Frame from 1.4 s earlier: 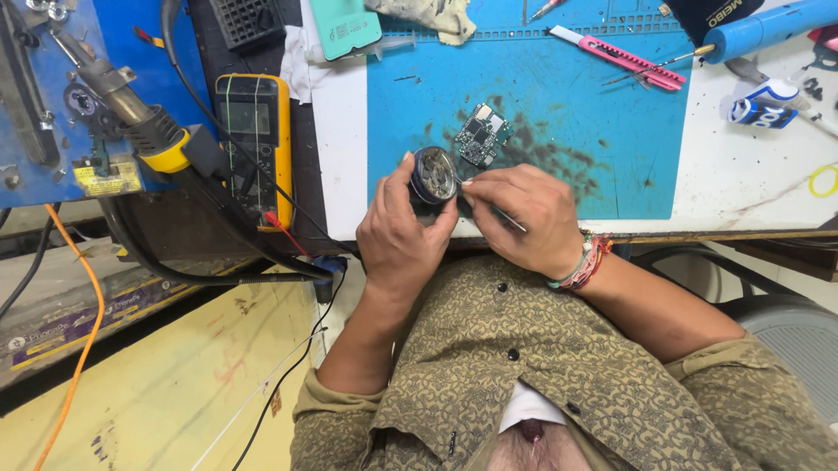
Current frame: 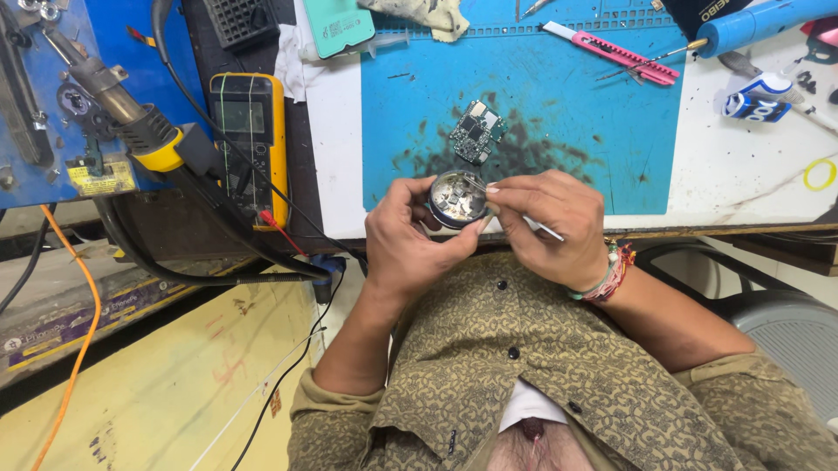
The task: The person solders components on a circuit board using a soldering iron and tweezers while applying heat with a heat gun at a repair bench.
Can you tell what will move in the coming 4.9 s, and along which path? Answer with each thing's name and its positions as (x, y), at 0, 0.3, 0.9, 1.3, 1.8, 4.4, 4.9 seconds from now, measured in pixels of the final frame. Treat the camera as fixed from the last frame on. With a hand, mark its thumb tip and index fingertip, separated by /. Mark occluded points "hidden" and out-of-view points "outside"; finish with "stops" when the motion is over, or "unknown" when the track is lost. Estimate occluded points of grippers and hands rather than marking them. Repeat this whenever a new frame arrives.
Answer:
small round metal tin: (458, 200) (457, 199) (460, 199) (461, 203) (409, 157) (386, 128) (386, 128)
metal tweezers: (521, 216) (521, 209) (520, 214) (518, 208) (522, 208) (421, 184) (422, 181)
left hand: (479, 220)/(441, 182) (479, 217)/(441, 183) (483, 218)/(443, 183) (481, 223)/(446, 187) (434, 176)/(380, 133) (447, 157)/(438, 147) (449, 159)/(438, 153)
right hand: (499, 205)/(493, 192) (501, 204)/(502, 194) (504, 207)/(501, 196) (505, 208)/(503, 197) (509, 211)/(511, 200) unknown

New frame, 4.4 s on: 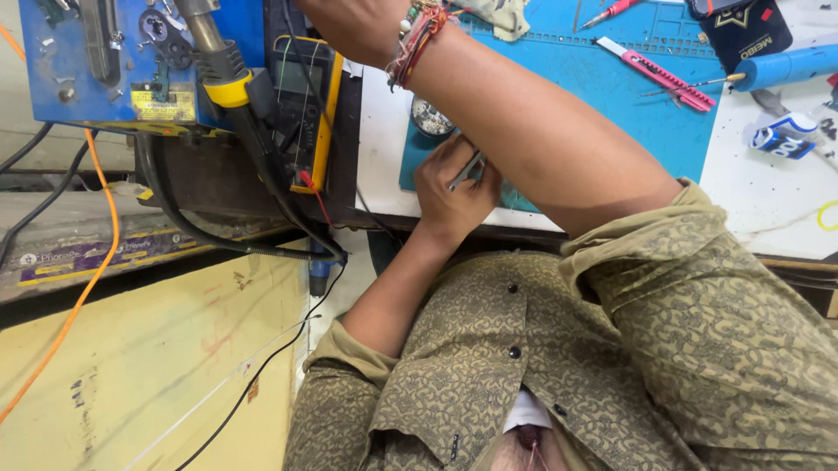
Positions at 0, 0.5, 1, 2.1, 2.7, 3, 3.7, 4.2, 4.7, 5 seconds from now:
metal tweezers: (467, 167) (469, 165) (476, 164) (486, 165) (492, 166) (492, 167) (497, 170) (491, 166) stops
black-handled soldering iron: hidden hidden (368, 31) (599, 204) (585, 199) stops
left hand: (497, 145)/(491, 133) (499, 147)/(490, 140) (500, 145)/(496, 129) (504, 156)/(511, 135) (512, 155)/(518, 131) (511, 153)/(519, 132) (512, 158)/(523, 138) (507, 156)/(517, 139) stops

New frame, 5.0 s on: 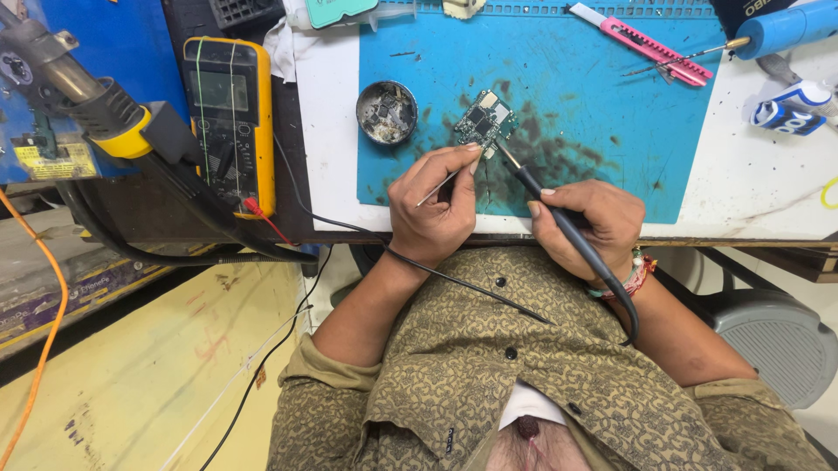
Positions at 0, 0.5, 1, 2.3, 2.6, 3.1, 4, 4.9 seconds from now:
metal tweezers: (448, 178) (449, 178) (448, 178) (447, 177) (448, 176) (447, 176) (444, 173) (468, 110)
black-handled soldering iron: (551, 205) (551, 205) (551, 206) (551, 206) (551, 206) (554, 207) (561, 209) (569, 201)
left hand: (468, 164)/(473, 149) (469, 164)/(475, 149) (469, 163)/(474, 150) (468, 163)/(474, 148) (467, 161)/(472, 148) (468, 162)/(471, 149) (473, 158)/(469, 150) (503, 102)/(505, 90)
right hand: (534, 204)/(549, 195) (534, 203)/(547, 194) (534, 203)/(547, 194) (534, 203)/(548, 195) (534, 204)/(548, 195) (537, 204)/(553, 196) (547, 201)/(561, 192) (559, 201)/(571, 187)

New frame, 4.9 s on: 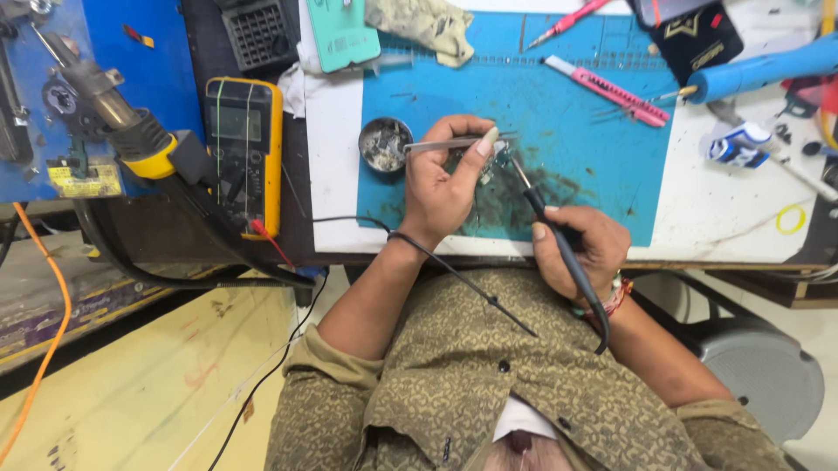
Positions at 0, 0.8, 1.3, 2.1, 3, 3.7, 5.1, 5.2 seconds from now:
metal tweezers: (458, 141) (447, 204) stops
black-handled soldering iron: (550, 225) (539, 232) stops
left hand: (489, 135)/(490, 125) (464, 194)/(467, 182) stops
right hand: (541, 225)/(551, 212) (523, 224)/(538, 218) stops

